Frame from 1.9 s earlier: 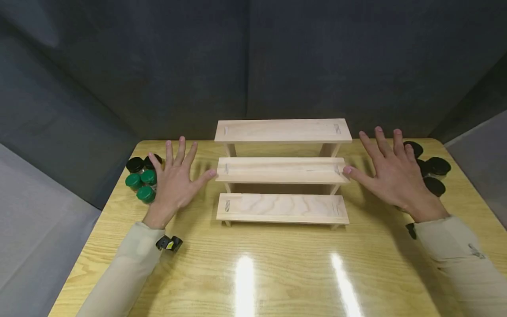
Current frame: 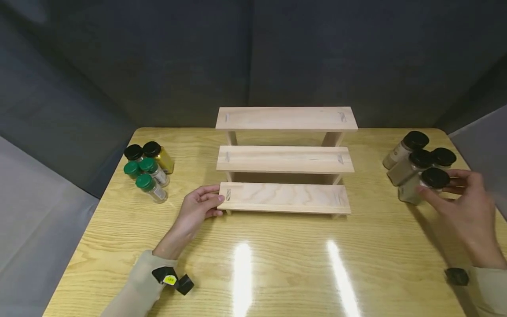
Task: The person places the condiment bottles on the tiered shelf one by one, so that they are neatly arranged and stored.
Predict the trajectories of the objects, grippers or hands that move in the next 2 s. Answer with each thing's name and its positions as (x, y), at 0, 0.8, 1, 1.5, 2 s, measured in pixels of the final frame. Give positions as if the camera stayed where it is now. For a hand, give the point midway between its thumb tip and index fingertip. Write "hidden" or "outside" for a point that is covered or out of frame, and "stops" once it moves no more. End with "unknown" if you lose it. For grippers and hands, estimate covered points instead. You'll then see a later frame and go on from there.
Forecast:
square jar of pale green spice with black lid: (421, 186) (423, 194) (429, 187) (399, 155) (338, 117)
right hand: (435, 180) (441, 184) (446, 174) (419, 142) (361, 107)

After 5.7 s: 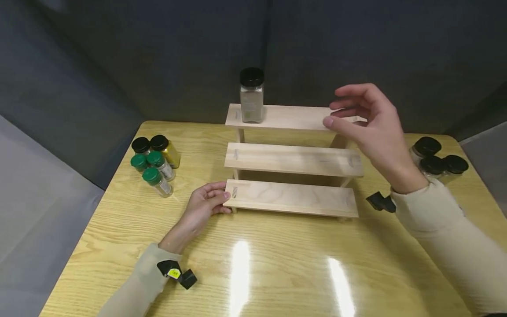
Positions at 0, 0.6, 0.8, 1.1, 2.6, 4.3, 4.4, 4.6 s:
square jar of brown spice with black lid: (448, 170) (448, 170) (448, 170) (448, 170) (445, 171) hidden (448, 121) (424, 113)

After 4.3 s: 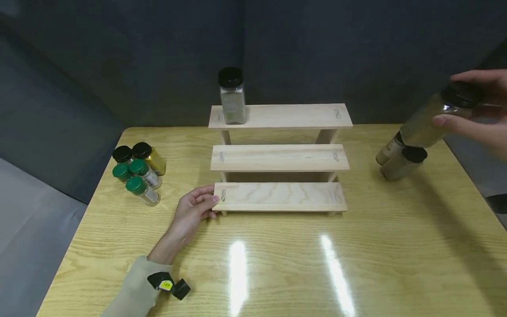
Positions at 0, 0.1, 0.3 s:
square jar of brown spice with black lid: hidden (426, 111) (402, 104)

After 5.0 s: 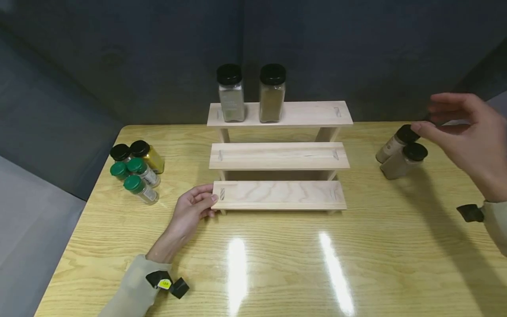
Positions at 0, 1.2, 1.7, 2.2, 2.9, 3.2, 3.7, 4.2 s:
square jar of gray-beige spice with black lid: (403, 161) (403, 161) (402, 162) (404, 165) (425, 151) (420, 130) (383, 105) (350, 90)

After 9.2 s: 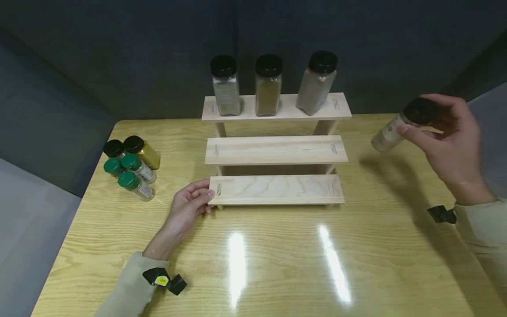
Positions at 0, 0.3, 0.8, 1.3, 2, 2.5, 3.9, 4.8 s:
round labeled spice bottle with black lid: (402, 126) (396, 121) (361, 125) (332, 126) (322, 130) stops
right hand: (414, 114) (409, 110) (374, 109) (341, 114) (329, 118) (328, 119) (352, 175) (340, 179)

